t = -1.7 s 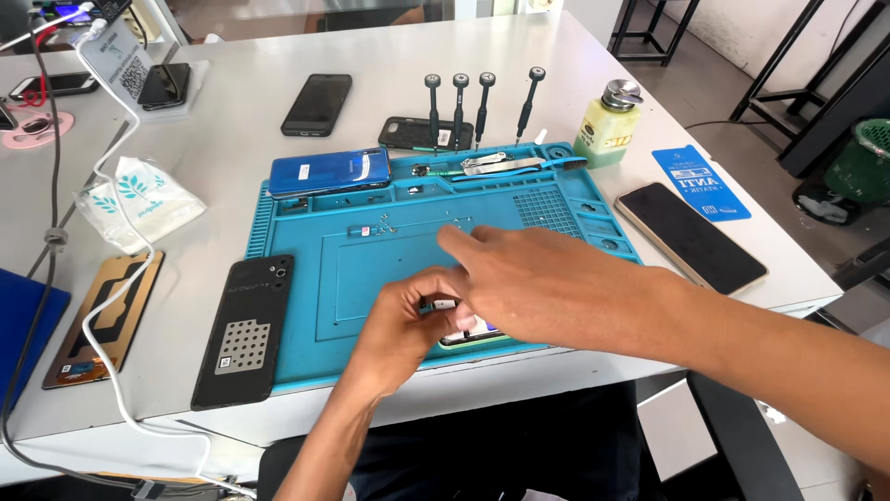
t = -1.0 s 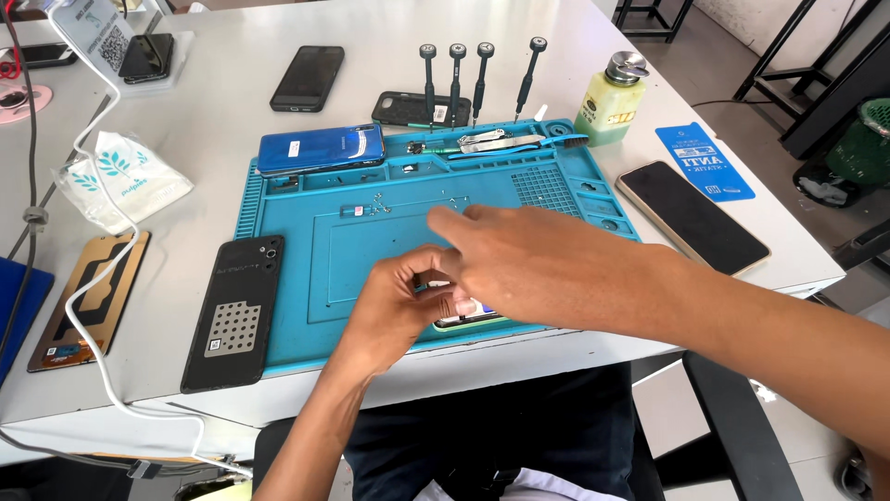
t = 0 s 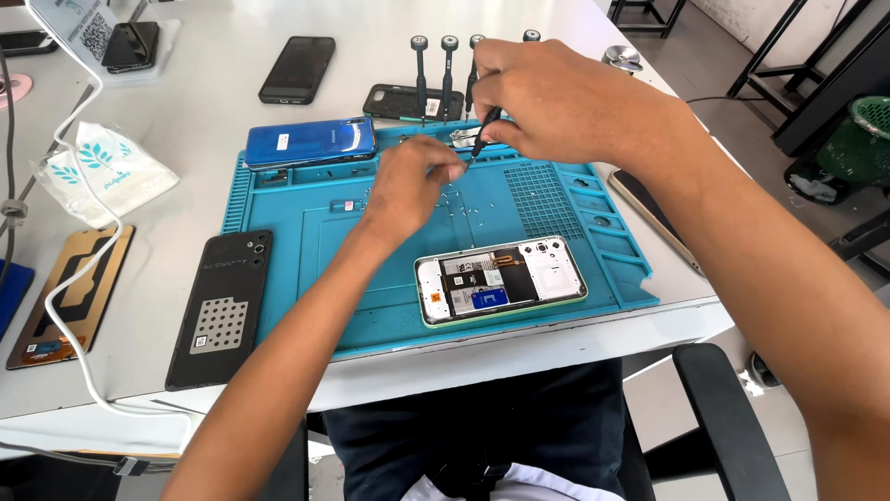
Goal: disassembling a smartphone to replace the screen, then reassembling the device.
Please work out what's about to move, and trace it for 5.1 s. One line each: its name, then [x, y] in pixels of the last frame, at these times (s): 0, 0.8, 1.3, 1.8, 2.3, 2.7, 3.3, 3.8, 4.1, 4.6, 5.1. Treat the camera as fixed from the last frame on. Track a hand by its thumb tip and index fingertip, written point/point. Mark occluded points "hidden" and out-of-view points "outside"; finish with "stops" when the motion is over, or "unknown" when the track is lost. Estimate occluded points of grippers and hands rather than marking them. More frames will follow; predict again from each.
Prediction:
light green smartphone: [501, 280] [490, 293] [489, 298] [489, 301] [488, 302] [485, 303] stops
left hand: [452, 171]/[464, 174] [436, 303]/[446, 299] [442, 311]/[442, 311] [443, 307]/[456, 308] [444, 309]/[459, 298] [450, 311]/[439, 305] [458, 318]/[428, 313] [456, 320]/[435, 296] [443, 319]/[436, 305] [447, 331]/[438, 308] [449, 310]/[446, 301]
right hand: [490, 137]/[488, 122] [450, 286]/[462, 286] [450, 278]/[427, 303] [444, 289]/[482, 302] [460, 277]/[477, 307] [442, 296]/[454, 291] [463, 275]/[447, 270] [462, 280]/[460, 288] [452, 287]/[426, 275] [435, 317]/[451, 322] [444, 285]/[444, 287]

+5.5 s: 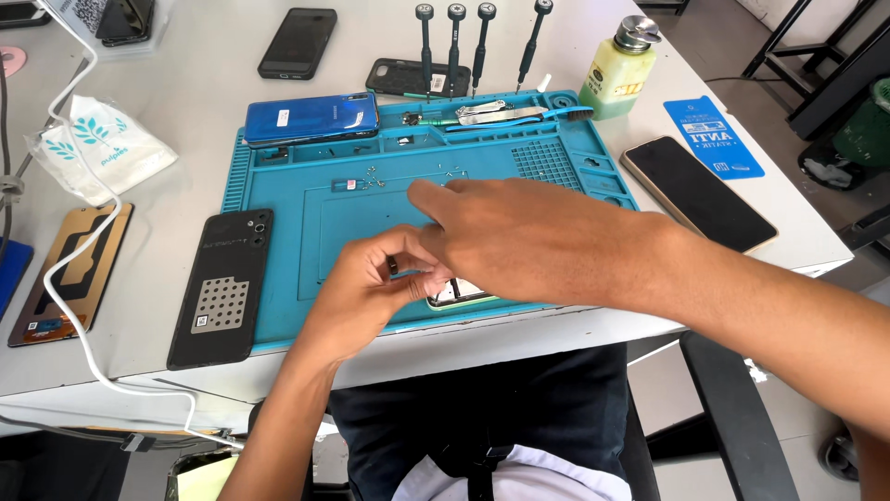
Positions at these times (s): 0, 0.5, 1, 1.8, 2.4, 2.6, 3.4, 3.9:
light green smartphone: [489, 280] [492, 280] [493, 282] [495, 279] [505, 262] [505, 262] [507, 259] [499, 258]
black precision screwdriver: hidden hidden hidden hidden [492, 136] [491, 129] [607, 205] [593, 202]
left hand: [447, 276]/[443, 273] [446, 292]/[456, 269] [459, 297]/[445, 281] [460, 288]/[447, 278] [464, 194]/[471, 166] [475, 174]/[471, 173] [460, 310]/[446, 216] [450, 300]/[453, 229]
right hand: [468, 243]/[466, 251] [437, 286]/[448, 288] [455, 267]/[428, 260] [480, 246]/[491, 278] [506, 140]/[498, 134] [497, 130]/[493, 120] [599, 208]/[612, 198] [560, 263]/[551, 214]

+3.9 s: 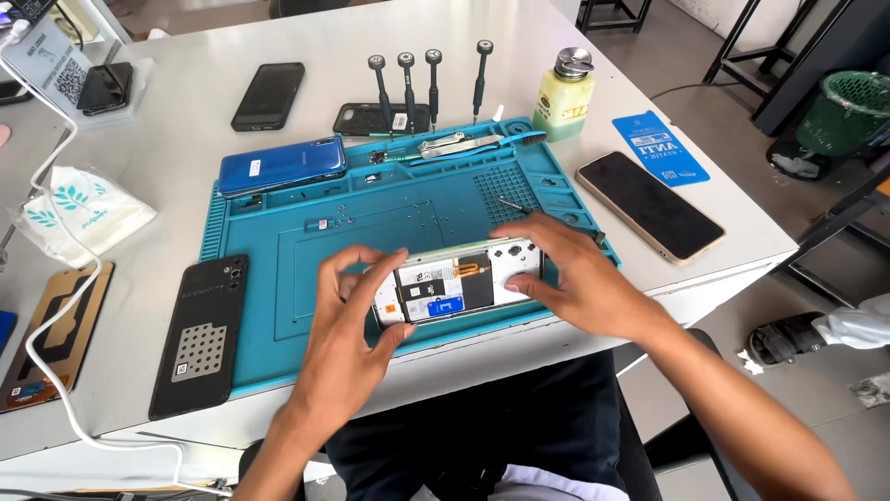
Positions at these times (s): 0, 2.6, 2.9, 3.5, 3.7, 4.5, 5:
light green smartphone: [456, 281] hidden [536, 218] [417, 292] [435, 298] [428, 298] [449, 284]
left hand: [409, 326]/[402, 259] outside outside [278, 356]/[68, 268] [365, 308]/[224, 217] [370, 307]/[289, 253] [414, 288]/[409, 273]

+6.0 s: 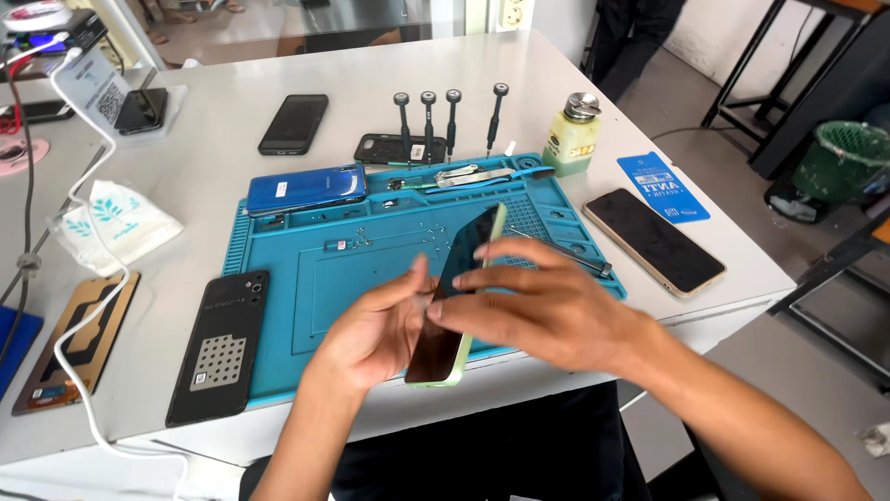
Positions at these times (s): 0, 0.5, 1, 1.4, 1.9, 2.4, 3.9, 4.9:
light green smartphone: [456, 295] [431, 237] [414, 264] [414, 268] [415, 268] [412, 267] stops
small piece of clear tape: hidden [509, 227] [460, 271] [451, 265] [450, 260] [443, 260] [449, 254] hidden
left hand: [421, 262]/[445, 282] [448, 251]/[438, 212] [430, 262]/[429, 234] [425, 262]/[430, 242] [427, 264]/[432, 243] [428, 261]/[432, 236] [433, 269]/[420, 244] [380, 285]/[351, 274]
right hand: [474, 303]/[446, 303] [507, 241]/[505, 238] [461, 256]/[466, 259] [446, 251]/[445, 256] [445, 251]/[443, 253] [441, 254]/[443, 246] [447, 246]/[448, 239] [530, 270]/[522, 252]

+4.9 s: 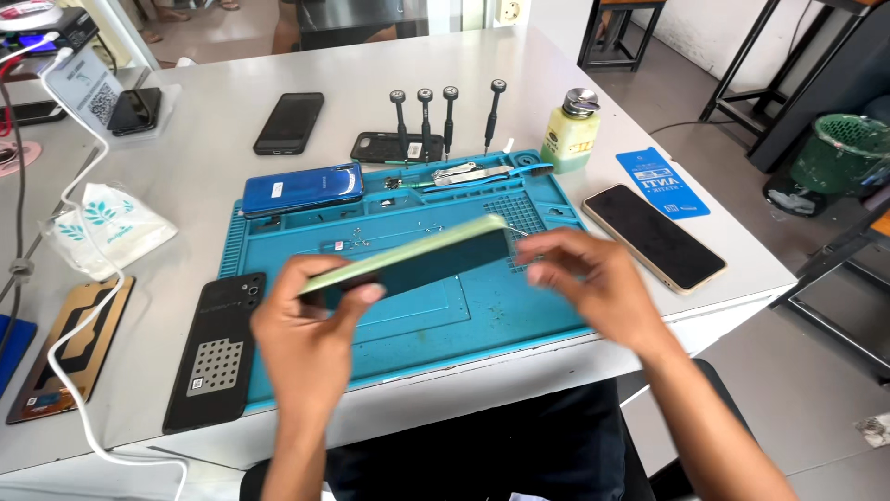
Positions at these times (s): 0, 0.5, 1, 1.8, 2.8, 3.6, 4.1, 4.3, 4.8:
light green smartphone: [407, 263] [306, 316] [434, 303] [437, 299] [434, 303] [421, 294] [318, 302] [338, 326] [393, 333]
black precision screwdriver: [579, 252] [579, 252] [579, 252] [579, 252] [579, 252] [579, 252] [579, 252] [541, 246] [468, 119]
flat metal pry tool: [474, 174] [474, 174] [464, 174] [558, 197] [524, 230] [583, 172] [545, 214] stops
left hand: [379, 285]/[349, 273] [283, 333]/[254, 319] [408, 306]/[396, 294] [411, 306]/[398, 298] [410, 306]/[395, 298] [389, 296]/[345, 263] [284, 252]/[303, 229] [313, 278]/[333, 248] [366, 278]/[384, 257]
right hand: [531, 267]/[523, 249] [545, 182]/[547, 184] [492, 167]/[493, 170] [514, 248]/[523, 243] [497, 263]/[504, 270] [548, 226]/[554, 215] [554, 228]/[562, 210] [555, 253]/[565, 245] [503, 125]/[485, 129]

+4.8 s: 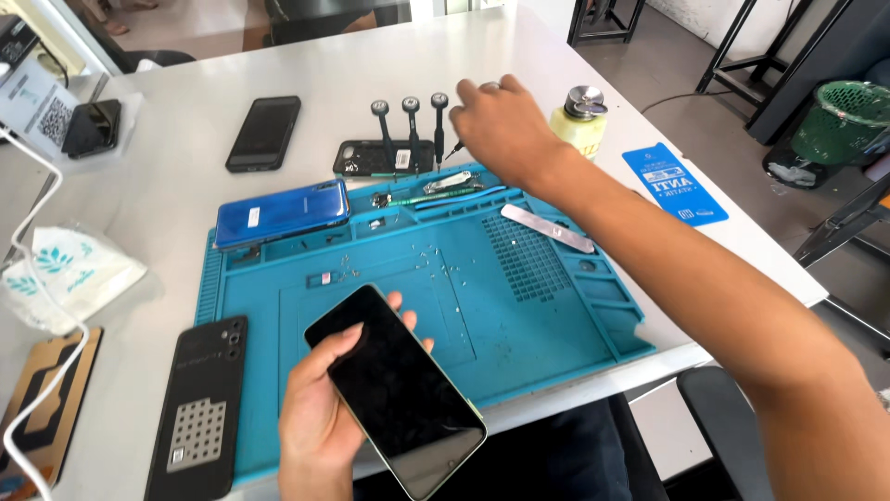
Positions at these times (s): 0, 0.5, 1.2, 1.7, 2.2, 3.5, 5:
light green smartphone: [395, 390] [398, 366] [371, 343] [320, 403] [323, 425] [343, 436] [403, 294]
black precision screwdriver: [463, 136] [479, 119] [465, 127] stops
left hand: [360, 331]/[378, 299] [365, 303]/[381, 279] [338, 305]/[339, 261] [255, 373]/[271, 313] [260, 386]/[285, 316] [287, 383]/[320, 314] [384, 224]/[410, 195]
right hand: [500, 130]/[481, 136] [478, 127]/[470, 130] [459, 275]/[452, 281] [458, 308]/[460, 295] [451, 237]/[457, 236] [471, 302]/[440, 253] [479, 334]/[472, 333]

